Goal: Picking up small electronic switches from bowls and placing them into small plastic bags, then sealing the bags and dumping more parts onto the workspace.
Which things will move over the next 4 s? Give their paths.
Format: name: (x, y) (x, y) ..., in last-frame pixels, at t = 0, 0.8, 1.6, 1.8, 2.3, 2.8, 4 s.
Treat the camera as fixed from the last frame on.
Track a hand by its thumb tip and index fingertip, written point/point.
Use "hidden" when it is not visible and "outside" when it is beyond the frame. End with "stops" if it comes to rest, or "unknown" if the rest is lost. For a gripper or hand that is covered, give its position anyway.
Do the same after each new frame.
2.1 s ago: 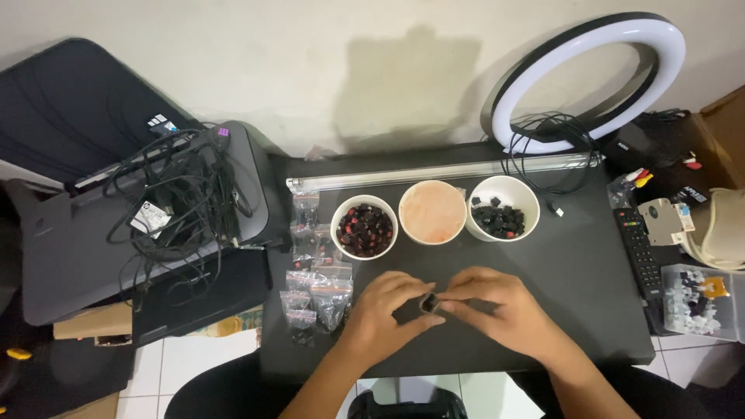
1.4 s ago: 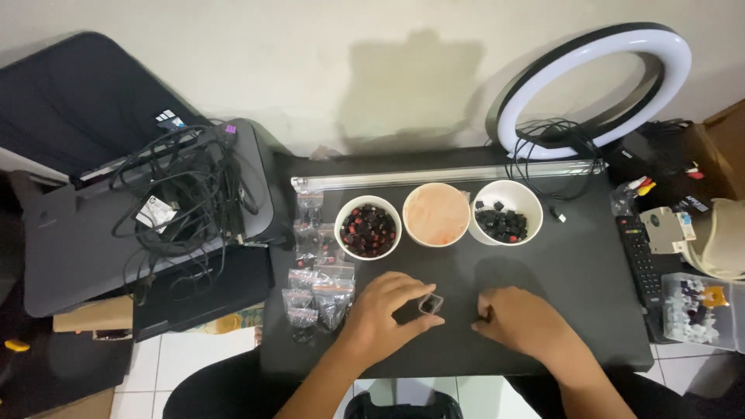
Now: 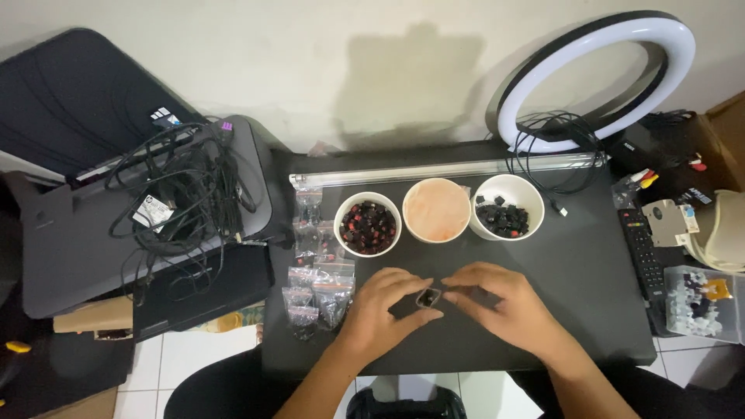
small clear zip bag: (428, 298) (428, 305) (421, 293) (422, 288) (425, 279) (426, 283) (425, 286)
left hand: (438, 315)/(432, 283) (428, 301)/(429, 299) (427, 300)/(414, 274) (417, 290)/(407, 258) (413, 287)/(413, 266) (412, 283)/(410, 265) (419, 288)/(421, 288)
right hand: (448, 301)/(441, 285) (442, 300)/(439, 302) (436, 299)/(420, 292) (437, 297)/(423, 288) (441, 284)/(433, 277) (442, 283)/(436, 287) (436, 292)/(428, 284)

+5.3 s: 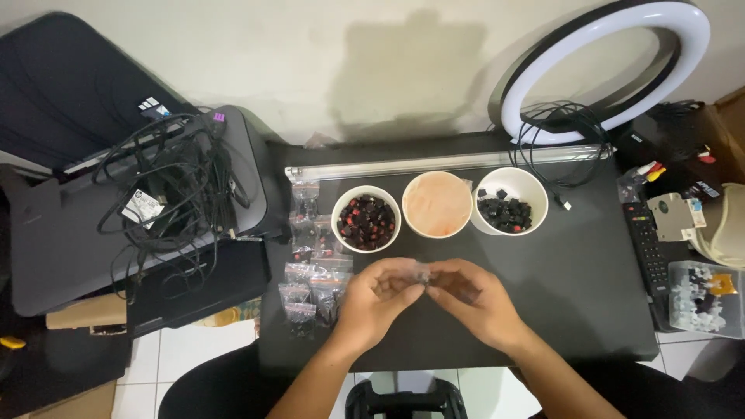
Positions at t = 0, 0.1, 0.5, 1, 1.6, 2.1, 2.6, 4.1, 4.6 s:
left hand: (419, 289)/(417, 267) (422, 292)/(414, 264) (427, 294)/(422, 268) (418, 286)/(413, 255) (418, 284)/(416, 286) (427, 293)/(422, 279) (420, 284)/(408, 254) (422, 291)/(415, 266) (417, 289)/(415, 264)
right hand: (432, 293)/(424, 271) (434, 291)/(425, 272) (443, 285)/(431, 278) (434, 284)/(428, 280) (437, 283)/(425, 290) (433, 287)/(424, 277) (427, 293)/(422, 277) (433, 285)/(426, 293) (426, 295)/(425, 282)

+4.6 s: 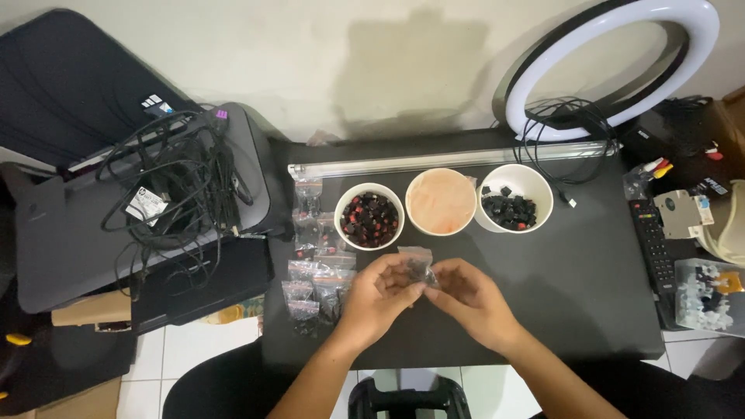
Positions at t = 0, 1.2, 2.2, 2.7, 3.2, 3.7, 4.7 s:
small clear zip bag: (417, 265) (427, 265) (414, 264) (413, 268) (418, 268) (362, 234) (287, 165)
left hand: (421, 287)/(418, 262) (427, 291)/(424, 271) (416, 276)/(413, 266) (410, 269)/(412, 266) (419, 282)/(418, 270) (374, 258)/(371, 238) (319, 223)/(312, 206)
right hand: (430, 293)/(428, 279) (439, 279)/(435, 280) (430, 292)/(428, 263) (430, 292)/(433, 262) (432, 284)/(431, 274) (388, 244)/(389, 228) (329, 178)/(331, 177)

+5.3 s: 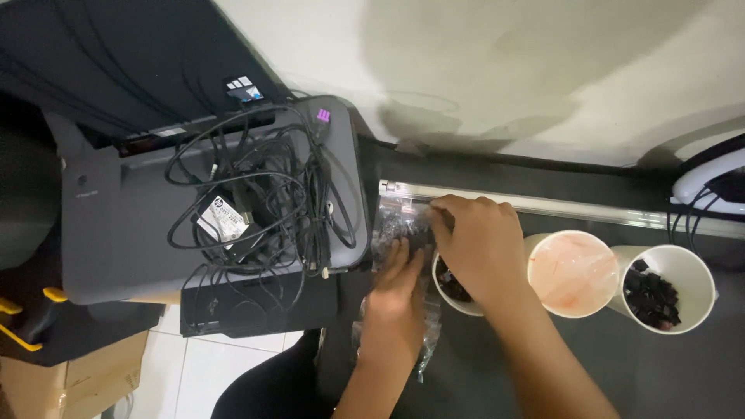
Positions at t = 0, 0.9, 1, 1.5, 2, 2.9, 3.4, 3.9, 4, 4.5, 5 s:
small clear zip bag: (417, 223) (480, 279) stops
white paper bowl of black switches: (666, 289) (666, 289) (666, 289) (666, 289) (666, 289) (628, 330) (631, 315) (664, 311) (661, 309) (662, 309) (681, 307)
heap of black switches: (651, 298) (651, 298) (651, 298) (651, 298) (651, 298) (625, 361) (632, 350) (623, 355) (622, 353) (635, 355) (635, 355)
left hand: (415, 282)/(420, 253) (507, 346)/(521, 332) (506, 351)/(520, 340) (517, 365)/(513, 347) (517, 371)/(515, 355) (517, 370)/(512, 351) stops
right hand: (432, 213)/(433, 212) (541, 361)/(531, 355) (544, 356)/(532, 352) (547, 367)/(535, 366) (716, 323)/(666, 381) (642, 350)/(652, 392) (661, 353)/(657, 363) (684, 359)/(680, 339) (679, 360)/(681, 338) (679, 361)/(678, 354) (707, 337)/(678, 365)

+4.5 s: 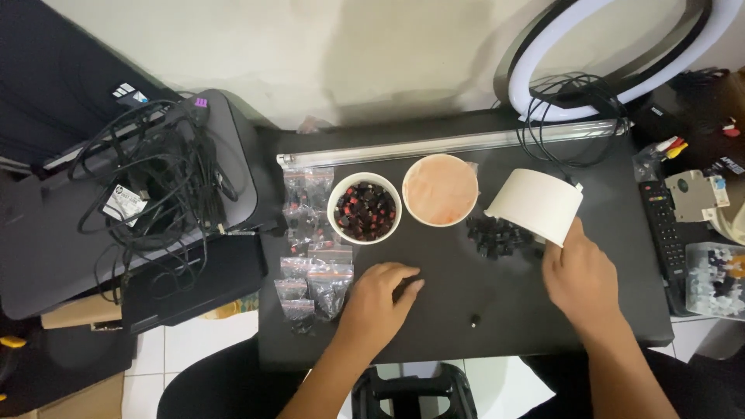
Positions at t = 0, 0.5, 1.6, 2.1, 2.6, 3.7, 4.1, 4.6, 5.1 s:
white paper bowl of black switches: (536, 206) (546, 199) (551, 187) stops
small black switch: (474, 319) (474, 319) (474, 319) (465, 304) (442, 282) hidden hidden hidden (389, 256)
left hand: (418, 283)/(417, 272) (419, 284)/(418, 272) (421, 285)/(420, 273) (423, 285)/(420, 271) (425, 291)/(421, 271) (399, 264)/(395, 254) (394, 262)/(390, 252) (392, 265)/(389, 250) (404, 276)/(399, 261)
right hand: (560, 246)/(562, 243) (571, 217)/(563, 252) (528, 250)/(552, 275) (464, 313)/(467, 307) (451, 292)/(449, 279) (457, 277)/(457, 272) (495, 239)/(500, 232) (491, 245)/(502, 238) (441, 287)/(448, 278)

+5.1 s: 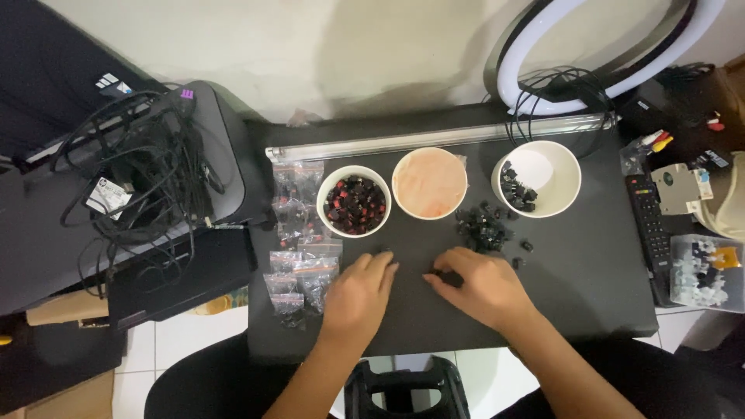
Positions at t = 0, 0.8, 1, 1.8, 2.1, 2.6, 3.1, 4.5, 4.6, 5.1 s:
small black switch: (436, 271) (434, 274) (428, 275) (402, 270) (386, 269) (383, 267) (379, 265) stops
small black switch: hidden hidden hidden hidden hidden hidden hidden (486, 234) (484, 234) (444, 274)
left hand: (394, 269)/(389, 254) (390, 263)/(384, 246) (415, 284)/(409, 266) (400, 279)/(399, 266) (384, 279)/(383, 263) (380, 277)/(380, 265) (377, 273)/(378, 262) (417, 293)/(407, 290) (418, 294)/(409, 284) (415, 287)/(407, 282)
right hand: (431, 280)/(438, 271) (446, 279)/(445, 272) (440, 286)/(436, 267) (451, 274)/(449, 266) (451, 273)/(449, 267) (450, 273)/(449, 266) (451, 272)/(449, 266) (478, 240)/(488, 226) (480, 238)/(486, 225) (443, 285)/(447, 267)

